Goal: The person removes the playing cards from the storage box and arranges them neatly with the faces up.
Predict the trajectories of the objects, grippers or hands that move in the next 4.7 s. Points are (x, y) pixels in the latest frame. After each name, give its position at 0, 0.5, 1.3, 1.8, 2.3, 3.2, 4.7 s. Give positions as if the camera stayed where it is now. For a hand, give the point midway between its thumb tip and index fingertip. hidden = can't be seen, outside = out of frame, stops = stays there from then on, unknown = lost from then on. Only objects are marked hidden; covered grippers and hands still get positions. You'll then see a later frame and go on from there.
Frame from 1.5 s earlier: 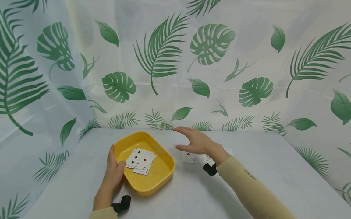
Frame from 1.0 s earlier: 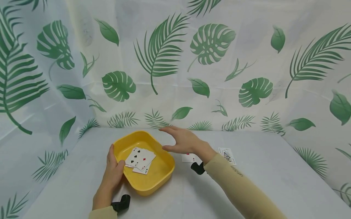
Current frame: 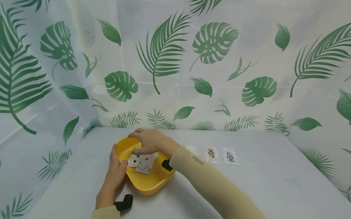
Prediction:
three of spades card: (135, 160) (135, 160) (134, 158) (135, 151) (153, 143) (208, 154) (249, 159)
right hand: (137, 144) (137, 153) (139, 158) (139, 151) (153, 146) (205, 157) (249, 159)

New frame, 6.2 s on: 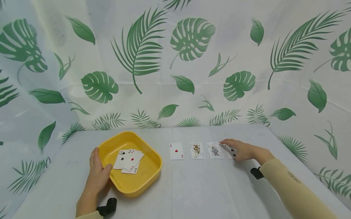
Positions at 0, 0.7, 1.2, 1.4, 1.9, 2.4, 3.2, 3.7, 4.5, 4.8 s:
right hand: (234, 150) (220, 140) (198, 133) (186, 131) (158, 132) (140, 136) (124, 141) (122, 147) (127, 163) (127, 163)

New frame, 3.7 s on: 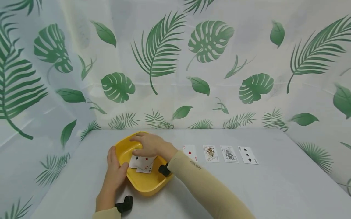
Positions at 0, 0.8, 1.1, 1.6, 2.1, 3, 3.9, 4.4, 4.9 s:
ace of diamonds card: (146, 161) (143, 162) (142, 163) (138, 162) (137, 160) (137, 151) (150, 143) (167, 147) (187, 150)
right hand: (138, 147) (141, 162) (141, 163) (141, 163) (140, 162) (139, 153) (152, 150) (169, 153) (188, 155)

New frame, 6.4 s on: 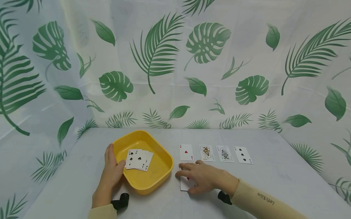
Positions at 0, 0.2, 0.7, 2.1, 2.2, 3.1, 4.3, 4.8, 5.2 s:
right hand: (187, 183) (187, 183) (186, 180) (165, 152) (163, 151) (142, 137) (134, 158) (136, 163) (137, 161)

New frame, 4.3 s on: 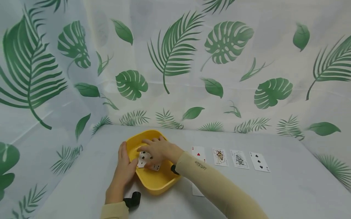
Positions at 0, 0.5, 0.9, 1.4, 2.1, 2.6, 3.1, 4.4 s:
ace of clubs card: (150, 159) (148, 159) (147, 158) (144, 157) (149, 144) (161, 143) (179, 147) (214, 174)
right hand: (147, 158) (148, 162) (149, 160) (147, 157) (150, 146) (161, 146) (178, 150) (212, 175)

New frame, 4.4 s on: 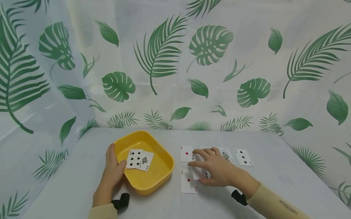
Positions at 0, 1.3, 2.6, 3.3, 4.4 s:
ace of clubs card: (200, 170) (211, 178) (204, 176) stops
right hand: (199, 172) (210, 181) (188, 159) (160, 150) (130, 149)

